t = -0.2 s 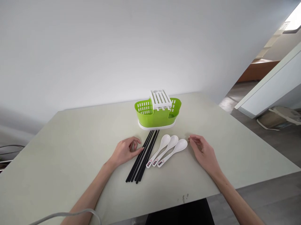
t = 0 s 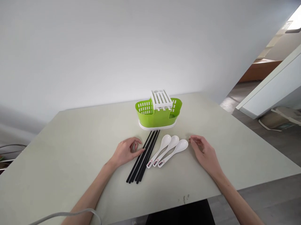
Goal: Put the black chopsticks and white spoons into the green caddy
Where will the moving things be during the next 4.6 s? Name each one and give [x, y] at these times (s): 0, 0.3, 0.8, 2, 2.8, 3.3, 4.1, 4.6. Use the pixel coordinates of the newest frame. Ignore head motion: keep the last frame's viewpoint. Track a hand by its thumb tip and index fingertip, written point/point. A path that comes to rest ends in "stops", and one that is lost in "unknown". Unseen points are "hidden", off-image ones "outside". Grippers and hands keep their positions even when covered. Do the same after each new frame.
pair of black chopsticks: [141, 156] [141, 156] [139, 157] [123, 150] [116, 136] [130, 143] [128, 145] [133, 144]
left hand: [144, 149]/[140, 145] [144, 150]/[141, 146] [142, 152]/[141, 148] [127, 147]/[125, 150] [115, 130]/[116, 131] [128, 136]/[130, 133] [131, 138]/[134, 139] [132, 139]/[140, 140]
right hand: [191, 140]/[190, 139] [191, 140]/[190, 138] [191, 140]/[190, 139] [191, 142]/[190, 140] [191, 142]/[190, 140] [190, 146]/[188, 143] [137, 159]/[140, 168] [152, 156]/[148, 158]

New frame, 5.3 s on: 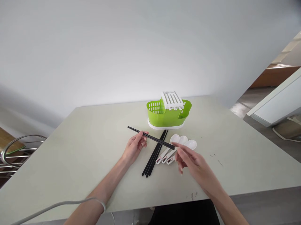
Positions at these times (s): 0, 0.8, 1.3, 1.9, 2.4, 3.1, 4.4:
pair of black chopsticks: [151, 137] [136, 117] [146, 92] [151, 97] [153, 98] stops
pair of black chopsticks: [153, 154] [153, 154] [153, 154] [153, 154] [153, 154] [151, 153] [138, 87]
left hand: [143, 131]/[148, 134] [127, 115]/[131, 117] [141, 89]/[142, 97] [150, 98]/[145, 103] unknown
right hand: [179, 149]/[171, 145] [212, 152]/[208, 149] [212, 152]/[206, 149] stops

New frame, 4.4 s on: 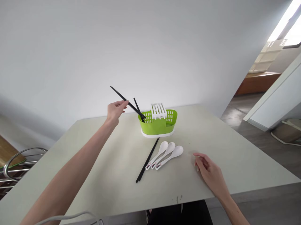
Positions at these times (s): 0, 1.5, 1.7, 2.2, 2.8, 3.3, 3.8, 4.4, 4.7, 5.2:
pair of black chopsticks: [128, 103] [140, 112] stops
pair of black chopsticks: [148, 161] [148, 161] [148, 161] [136, 139] [122, 96] [134, 107] [138, 111] stops
left hand: [129, 101]/[127, 103] [152, 140]/[148, 142] [153, 148]/[150, 149] [132, 144]/[134, 145] [120, 91]/[116, 92] [133, 105]/[131, 105] [139, 112]/[136, 112] [133, 111]/[131, 113] [129, 127]/[130, 133] [128, 135]/[129, 142]
right hand: [196, 158]/[193, 157] [197, 158]/[194, 157] [197, 157]/[194, 157] [196, 157]/[194, 157] [196, 158]/[193, 157] [196, 157]/[192, 157] [196, 158]/[193, 157] [196, 158]/[193, 157] [196, 157]/[193, 157] [180, 150]/[182, 152]

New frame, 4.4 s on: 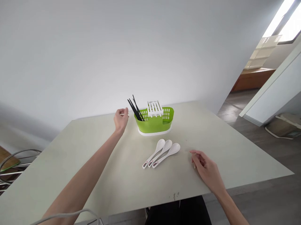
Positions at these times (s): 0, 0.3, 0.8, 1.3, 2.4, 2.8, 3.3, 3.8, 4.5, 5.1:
white soup spoon: [168, 154] [168, 154] [168, 156] [166, 150] [138, 122] [130, 114] stops
white soup spoon: [162, 152] [162, 152] [162, 152] [162, 152] [162, 152] [162, 152] [162, 152] [161, 154] [144, 101] [137, 118]
left hand: [129, 109]/[127, 112] [124, 126]/[126, 133] [124, 134]/[125, 141] [126, 136]/[127, 143] [127, 137]/[128, 144] stops
right hand: [193, 155]/[190, 155] [192, 155]/[190, 154] [177, 148]/[179, 150] [174, 138]/[180, 147] [131, 114]/[132, 114] [129, 115]/[132, 112] [152, 132]/[156, 136] [169, 146]/[171, 149] [157, 94]/[159, 95] [142, 116]/[141, 117]

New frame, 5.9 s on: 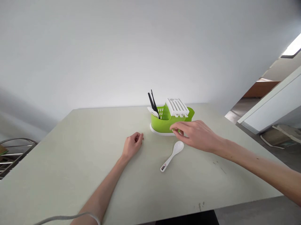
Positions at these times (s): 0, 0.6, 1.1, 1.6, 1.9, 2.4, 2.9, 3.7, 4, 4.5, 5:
white soup spoon: [173, 154] [173, 157] [172, 151] [179, 133] [169, 105] [166, 102] [163, 115] stops
right hand: [176, 130]/[173, 132] [182, 146]/[184, 153] [184, 140]/[185, 145] [192, 123]/[192, 127] [187, 91]/[186, 97] [179, 90]/[179, 95] [170, 112]/[171, 116] [169, 116]/[169, 117] [180, 115]/[175, 108] [172, 122]/[163, 111] [166, 124]/[156, 113]

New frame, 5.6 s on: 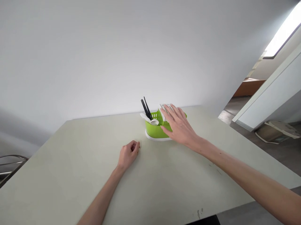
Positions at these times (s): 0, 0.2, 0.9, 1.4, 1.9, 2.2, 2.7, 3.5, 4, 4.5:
green utensil caddy: [164, 125] [164, 125] [174, 119] [184, 114] [191, 112] stops
left hand: [140, 142]/[138, 150] [139, 142]/[138, 150] [137, 143]/[136, 151] [137, 143]/[136, 151] [138, 143]/[137, 151] [139, 145]/[134, 152] [138, 151]/[132, 152] [141, 149]/[134, 153] [140, 150]/[134, 153] [136, 149]/[129, 151]
right hand: [164, 125]/[160, 109] [164, 126]/[161, 110] [177, 119]/[173, 105] [189, 114]/[186, 101] [198, 124]/[200, 107] [190, 147]/[189, 133] [183, 142]/[182, 134] stops

